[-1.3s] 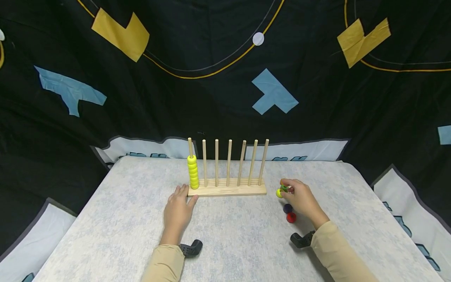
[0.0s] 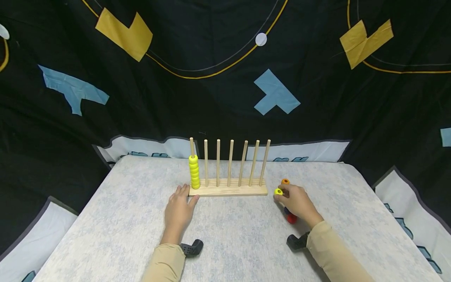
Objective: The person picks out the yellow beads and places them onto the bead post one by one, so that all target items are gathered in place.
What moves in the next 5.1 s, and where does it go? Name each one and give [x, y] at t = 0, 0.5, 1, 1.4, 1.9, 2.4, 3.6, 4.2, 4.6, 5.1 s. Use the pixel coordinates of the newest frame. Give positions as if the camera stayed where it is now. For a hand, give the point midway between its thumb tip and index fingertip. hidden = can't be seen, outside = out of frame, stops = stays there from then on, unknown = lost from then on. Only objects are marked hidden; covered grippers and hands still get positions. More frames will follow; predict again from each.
yellow bead: [278, 192] [259, 184] [229, 168] [210, 150] [197, 135] [191, 136] [191, 141] [191, 142] [193, 153] [193, 153]
right hand: [270, 191] [250, 184] [222, 169] [204, 151] [191, 136] [185, 136] [186, 142] [187, 143] [189, 141] [193, 140]

